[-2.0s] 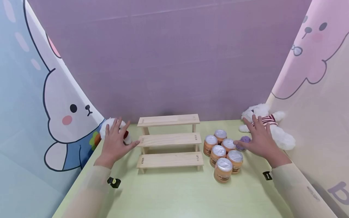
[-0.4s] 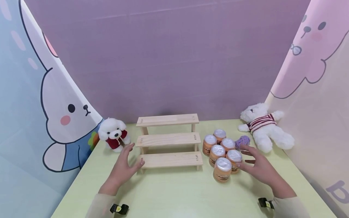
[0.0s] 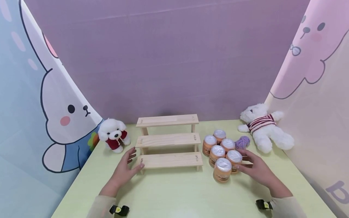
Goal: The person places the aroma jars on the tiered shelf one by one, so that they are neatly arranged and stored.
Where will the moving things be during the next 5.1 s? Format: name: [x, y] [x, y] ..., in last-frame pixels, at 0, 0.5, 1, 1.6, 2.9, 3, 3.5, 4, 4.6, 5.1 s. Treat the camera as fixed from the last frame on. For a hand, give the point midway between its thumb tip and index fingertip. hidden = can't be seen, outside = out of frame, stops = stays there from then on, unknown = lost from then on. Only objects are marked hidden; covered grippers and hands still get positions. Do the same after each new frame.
orange aroma jar with silver lid: [234, 161] [234, 161] [234, 161] [234, 160] [237, 139] [235, 137] [222, 128] [208, 121] [189, 115] [180, 113]
right hand: [235, 158] [234, 159] [234, 160] [234, 159] [239, 137] [236, 135] [225, 125] [210, 117] [190, 111] [181, 110]

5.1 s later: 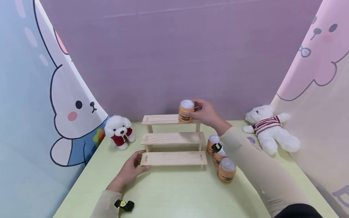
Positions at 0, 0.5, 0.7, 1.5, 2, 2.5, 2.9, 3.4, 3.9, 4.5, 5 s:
orange aroma jar with silver lid: [187, 111] [180, 112] [177, 112] [165, 111] stops
right hand: [186, 109] [179, 109] [177, 108] [167, 109] [166, 109] [166, 109] [171, 109] [180, 112] [193, 120] [211, 128] [228, 135]

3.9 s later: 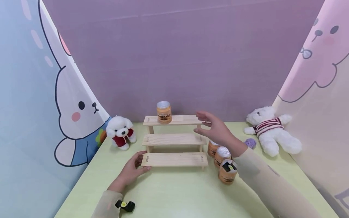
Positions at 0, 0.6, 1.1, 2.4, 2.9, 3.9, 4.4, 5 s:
orange aroma jar with silver lid: [233, 147] [233, 147] [233, 147] [233, 150] [233, 150] [234, 149] [237, 147] [241, 142]
right hand: [194, 121] [211, 129] [229, 136] [233, 150] [232, 150] [234, 148] [238, 146] [244, 140]

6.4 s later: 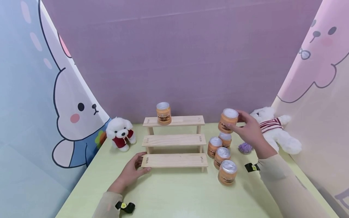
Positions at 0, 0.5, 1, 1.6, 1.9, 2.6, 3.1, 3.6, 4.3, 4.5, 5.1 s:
orange aroma jar with silver lid: [228, 121] [223, 118] [213, 115] [199, 113] [196, 113] [188, 113] [185, 112] stops
right hand: [229, 118] [224, 115] [213, 113] [199, 110] [196, 110] [190, 110] [186, 110] [186, 110] [196, 113] [199, 116] [209, 128]

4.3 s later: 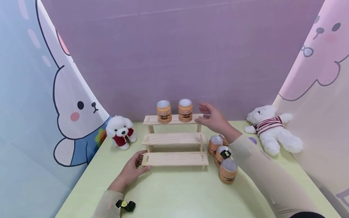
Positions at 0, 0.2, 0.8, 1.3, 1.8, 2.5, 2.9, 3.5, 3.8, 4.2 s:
right hand: [196, 111] [199, 115] [210, 127] [218, 138] [222, 146] [230, 159] [230, 165] [230, 168] stops

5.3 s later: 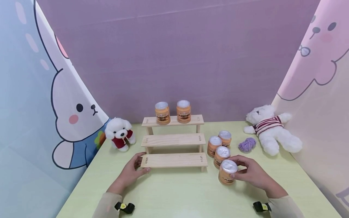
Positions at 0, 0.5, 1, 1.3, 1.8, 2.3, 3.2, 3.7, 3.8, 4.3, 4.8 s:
orange aroma jar with silver lid: [227, 172] [228, 170] [230, 164] [226, 157] [220, 149] [208, 140] [185, 134] [179, 135] [178, 135] [175, 134] [170, 134]
right hand: [228, 169] [230, 166] [232, 159] [230, 153] [221, 143] [210, 135] [185, 130] [178, 130] [177, 130] [175, 130] [171, 132]

